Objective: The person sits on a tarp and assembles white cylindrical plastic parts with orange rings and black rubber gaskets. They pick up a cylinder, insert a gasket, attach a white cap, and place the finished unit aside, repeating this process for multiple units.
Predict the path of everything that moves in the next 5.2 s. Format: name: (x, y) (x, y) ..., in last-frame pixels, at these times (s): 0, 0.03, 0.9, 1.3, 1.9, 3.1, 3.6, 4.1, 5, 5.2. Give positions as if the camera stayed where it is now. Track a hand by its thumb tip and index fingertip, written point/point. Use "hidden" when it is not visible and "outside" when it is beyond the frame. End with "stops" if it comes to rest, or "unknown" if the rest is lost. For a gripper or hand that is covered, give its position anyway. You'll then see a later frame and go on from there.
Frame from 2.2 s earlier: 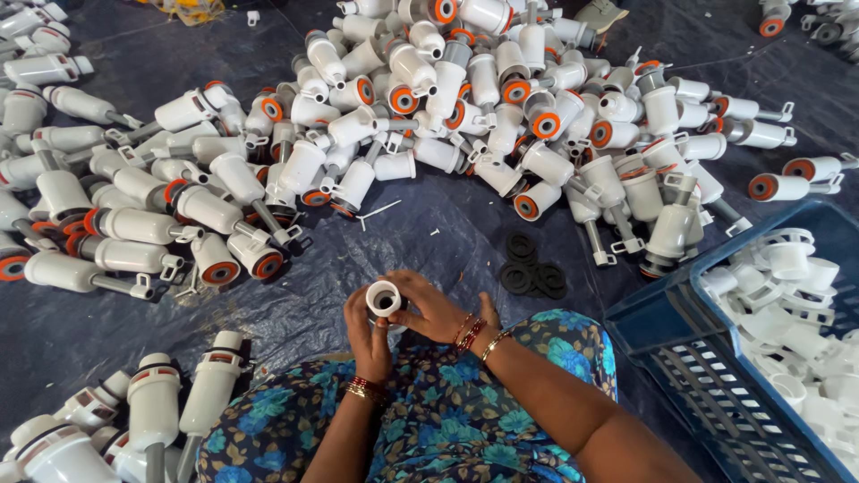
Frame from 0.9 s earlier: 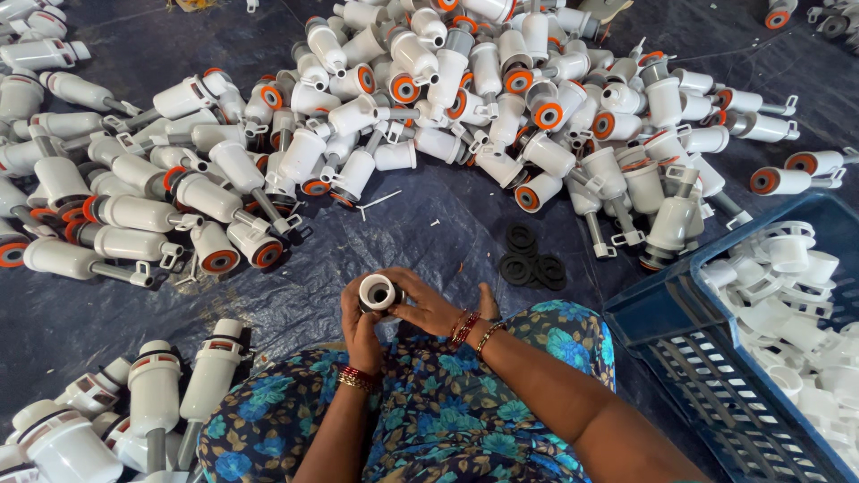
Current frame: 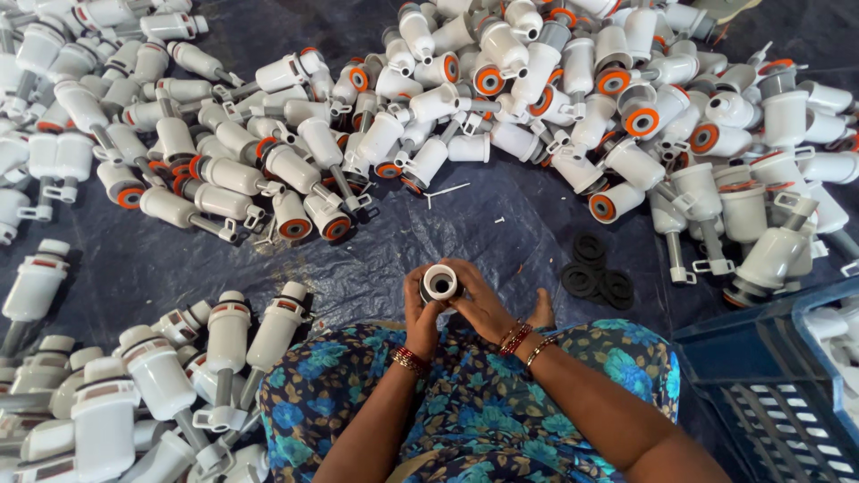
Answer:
left hand: (438, 298)/(431, 267) (439, 298)/(432, 267) (444, 295)/(428, 268) (445, 296)/(425, 268) (448, 293)/(430, 265) (452, 296)/(431, 269) (430, 296)/(427, 268) (418, 291)/(426, 275) (453, 295)/(428, 271) (453, 297)/(430, 271)

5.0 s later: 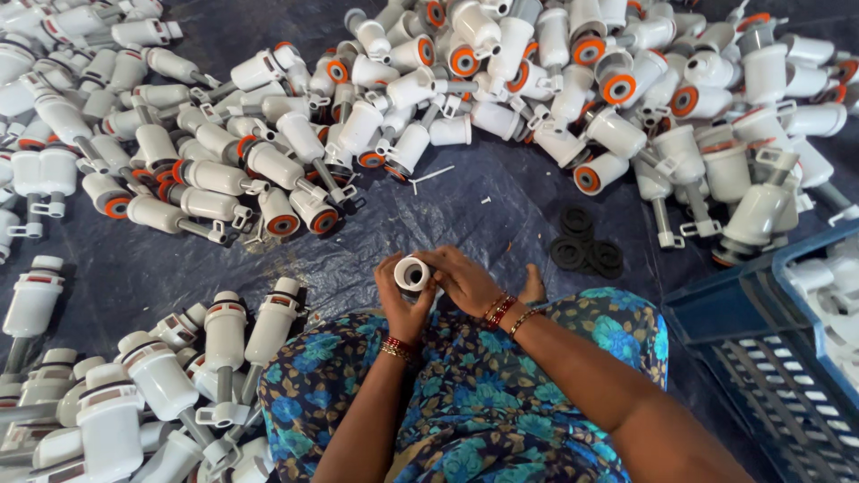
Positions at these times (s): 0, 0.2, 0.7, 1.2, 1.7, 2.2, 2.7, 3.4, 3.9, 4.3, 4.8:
white capped cylinder with black gasket: (412, 275) (416, 272) (89, 369) hidden hidden hidden hidden hidden hidden hidden hidden
white cylinder with orange ring: (600, 173) (600, 173) (600, 173) (600, 173) (595, 168) (597, 181) (543, 179) (461, 241) (428, 257) (426, 254) (424, 250)
left hand: (433, 277)/(407, 257) (434, 280)/(409, 256) (215, 288)/(145, 324) (397, 274)/(389, 259) (403, 278)/(396, 268) (405, 283)/(399, 273) (408, 281)/(403, 272) (428, 284)/(423, 263) (405, 271)/(406, 264) (400, 272)/(398, 265) (409, 268)/(406, 262)
right hand: (432, 275)/(416, 252) (437, 275)/(424, 243) (448, 262)/(447, 235) (492, 202)/(500, 182) (568, 188)/(593, 161) (577, 182)/(612, 180) (556, 160)/(546, 164) (453, 251)/(486, 220) (450, 248)/(476, 227) (524, 228)/(530, 202) (605, 326)/(595, 307)

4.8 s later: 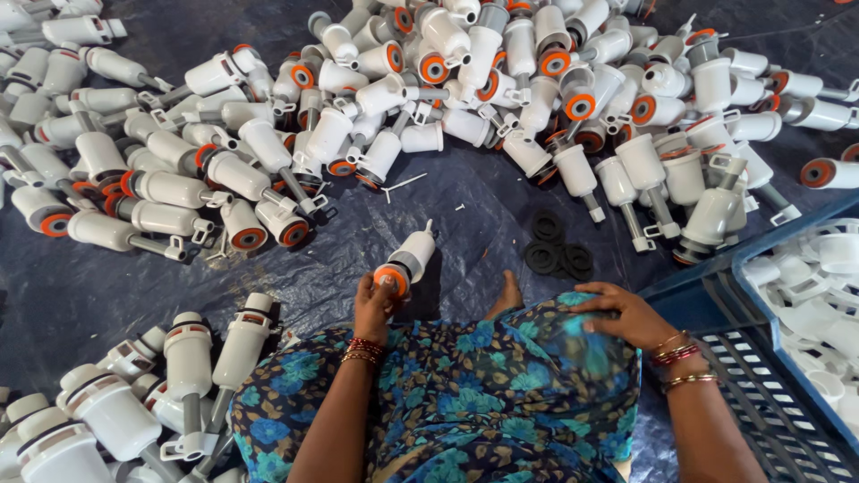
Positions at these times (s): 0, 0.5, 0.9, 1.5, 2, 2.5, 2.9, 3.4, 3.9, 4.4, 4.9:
white cylinder with orange ring: (408, 262) (414, 265) (418, 261) (420, 260) (418, 259) (419, 259) (418, 261) (415, 264) (415, 268) (425, 254) (425, 251)
white slotted cap: hidden hidden hidden hidden hidden hidden hidden (773, 217) (552, 227) (426, 288) (424, 290)
left hand: (391, 279)/(388, 272) (393, 285)/(392, 276) (396, 285)/(395, 275) (396, 281)/(397, 271) (393, 281)/(393, 271) (393, 282)/(393, 272) (392, 280)/(393, 271) (394, 284)/(396, 273) (398, 286)/(397, 274) (406, 279)/(412, 269) (407, 280)/(414, 271)
right hand: (585, 330)/(575, 311) (562, 250)/(572, 224) (574, 288)/(576, 253) (777, 248)/(826, 224) (756, 320)/(795, 290) (801, 354)/(821, 324) (783, 328)/(822, 312) (773, 245)/(781, 254) (582, 219)/(579, 203) (440, 274)/(434, 264) (442, 274)/(434, 264)

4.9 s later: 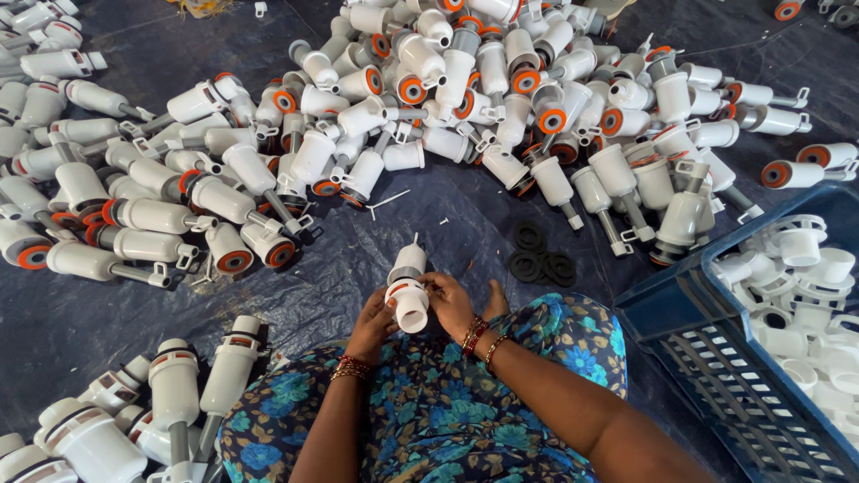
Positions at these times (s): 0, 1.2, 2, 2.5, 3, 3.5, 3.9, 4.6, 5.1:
white slotted cap: (409, 307) (408, 320) (408, 332) (409, 333) (405, 331) (408, 340) (404, 319) stops
left hand: (392, 298)/(399, 289) (394, 308)/(393, 294) (401, 317)/(397, 305) (402, 317)/(396, 306) (399, 318)/(390, 306) (399, 326)/(396, 311) (392, 309)/(387, 298) (413, 325)/(383, 291) (420, 337)/(389, 290)
right hand: (427, 290)/(418, 281) (411, 306)/(412, 290) (407, 316)/(407, 302) (409, 316)/(409, 304) (404, 319)/(405, 301) (400, 328)/(405, 310) (411, 306)/(411, 293) (411, 304)/(413, 290) (405, 309)/(402, 293)

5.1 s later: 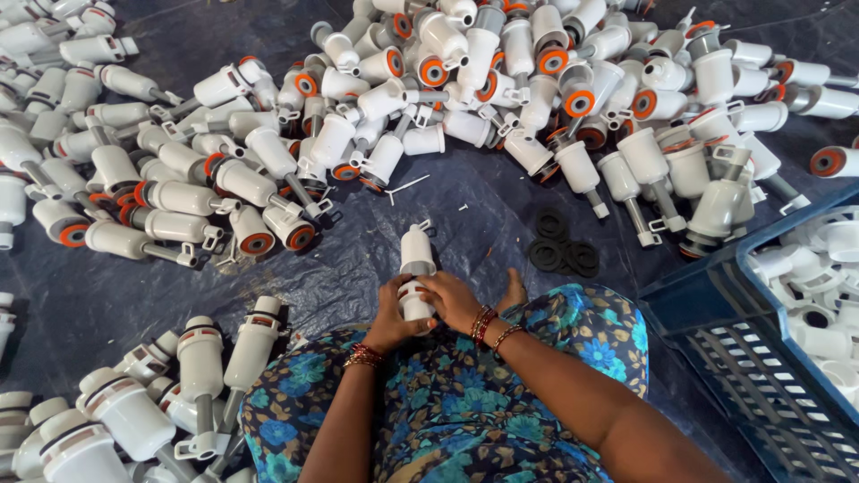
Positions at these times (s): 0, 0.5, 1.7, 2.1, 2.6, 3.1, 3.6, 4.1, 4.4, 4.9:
white cylinder with orange ring: (417, 255) (413, 249) (425, 274) (422, 247) (429, 240) (445, 247) (457, 253) (446, 286) (438, 266) (440, 325)
white slotted cap: (416, 301) (410, 290) (367, 300) (354, 257) (368, 227) (397, 220) (412, 226) (402, 252) (396, 240) (411, 284)
left hand: (436, 323)/(407, 275) (416, 296)/(399, 270) (321, 293)/(371, 271) (297, 253)/(359, 236) (383, 225)/(379, 206) (427, 222)/(413, 194) (444, 236)/(435, 195) (434, 264)/(422, 237) (429, 234)/(401, 211) (444, 270)/(426, 239)
right hand: (423, 294)/(420, 278) (423, 289)/(425, 276) (441, 291)/(438, 242) (428, 273)/(413, 223) (431, 267)/(433, 215) (422, 267)/(448, 206) (434, 275)/(445, 217) (431, 319)/(425, 252) (419, 306)/(427, 228) (449, 354)/(411, 286)

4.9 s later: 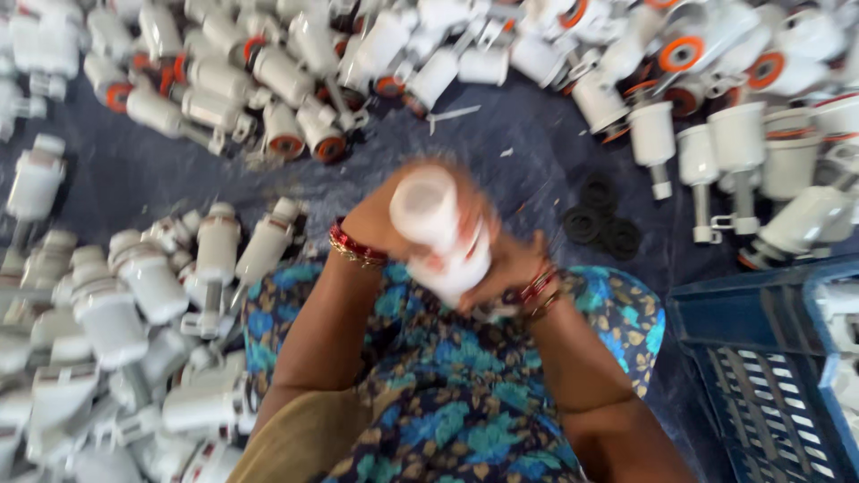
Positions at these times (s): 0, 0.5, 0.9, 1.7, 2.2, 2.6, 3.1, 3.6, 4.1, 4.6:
white cylinder with orange ring: (452, 266) (454, 198) (433, 243) (441, 222) (433, 209) (432, 213) (430, 233) (425, 209) (429, 208) (422, 208)
white slotted cap: (432, 215) (417, 181) (414, 206) (408, 205) (395, 186) (396, 191) (391, 220) (422, 205) (427, 201) (419, 203)
left hand: (469, 209)/(458, 168) (455, 180)/(435, 156) (435, 238)/(438, 196) (444, 216)/(427, 189) (432, 181)/(398, 156) (428, 185)/(406, 167) (428, 229)/(411, 200) (451, 211)/(429, 184) (446, 214)/(428, 186) (441, 212)/(423, 186)
right hand: (456, 296)/(433, 216) (420, 214)/(441, 166) (418, 276)/(417, 202) (410, 247)/(423, 191) (411, 229)/(426, 178) (409, 234)/(430, 180) (411, 263)/(424, 195) (459, 208)/(469, 161) (578, 205)/(620, 191) (611, 190)/(620, 194)

